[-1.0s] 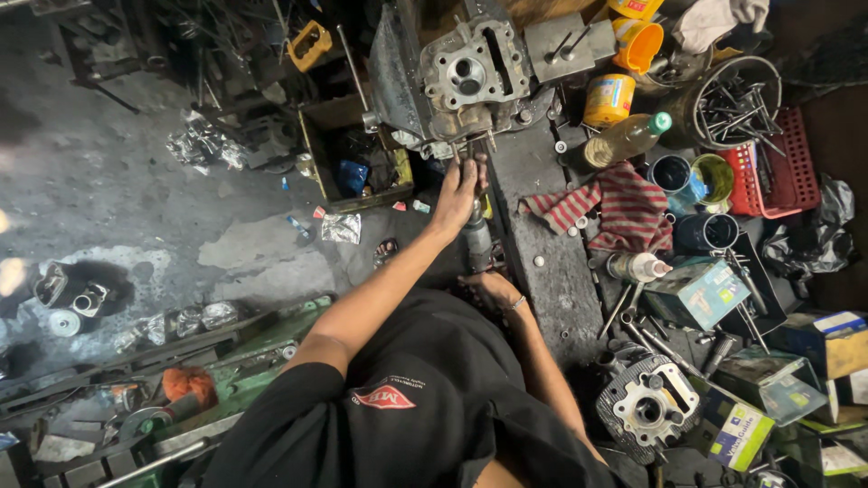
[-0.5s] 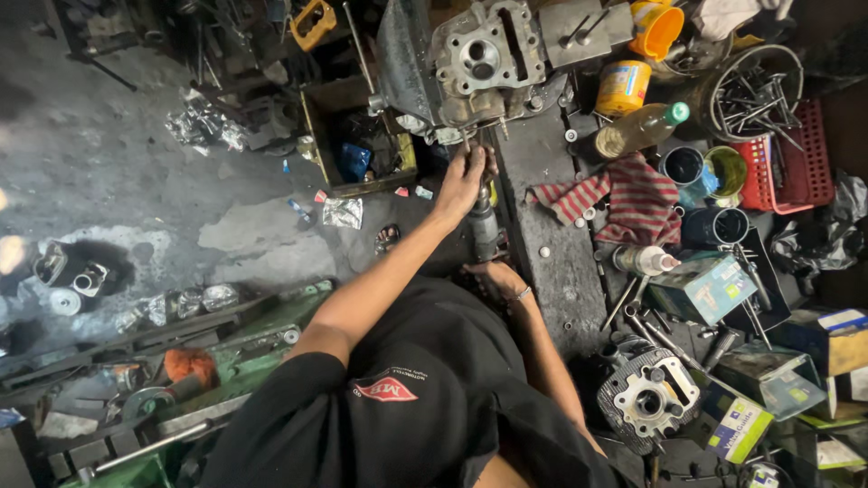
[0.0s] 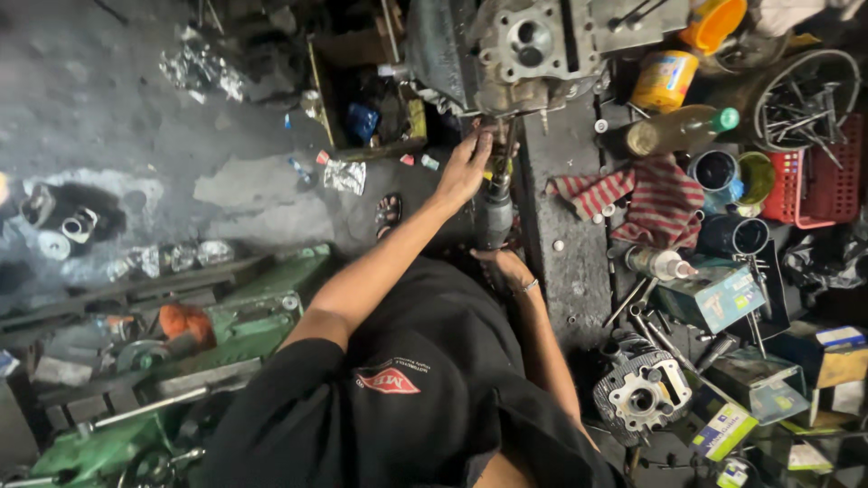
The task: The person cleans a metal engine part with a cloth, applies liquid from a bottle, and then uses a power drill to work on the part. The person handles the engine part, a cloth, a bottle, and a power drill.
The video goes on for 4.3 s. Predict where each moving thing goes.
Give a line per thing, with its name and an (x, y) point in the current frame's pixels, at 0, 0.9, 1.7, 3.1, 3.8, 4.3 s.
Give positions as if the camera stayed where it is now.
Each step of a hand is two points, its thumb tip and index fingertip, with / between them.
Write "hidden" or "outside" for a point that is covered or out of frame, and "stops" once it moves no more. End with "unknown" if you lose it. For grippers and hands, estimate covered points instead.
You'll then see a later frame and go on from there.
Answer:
grey power drill: (494, 221) (502, 252) (493, 221) (497, 213) stops
left hand: (493, 133)/(511, 134) (402, 266)/(401, 265) (488, 163)/(483, 141) (508, 123)/(518, 126) stops
right hand: (464, 246)/(472, 256) (477, 273)/(474, 267) (465, 252)/(476, 262) (469, 240)/(475, 253) stops

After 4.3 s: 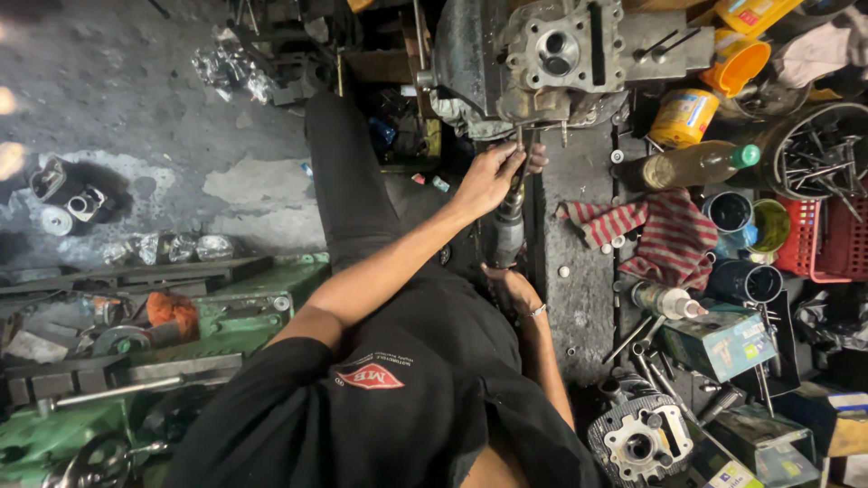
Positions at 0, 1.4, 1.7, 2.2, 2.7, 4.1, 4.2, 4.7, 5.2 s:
left hand: (524, 152)/(539, 152) (526, 162)/(535, 158) (522, 164)/(531, 158) (520, 167)/(530, 158) (520, 165)/(526, 158) (521, 164)/(525, 155) (521, 165)/(523, 156) (514, 168)/(517, 153) (520, 164)/(533, 156)

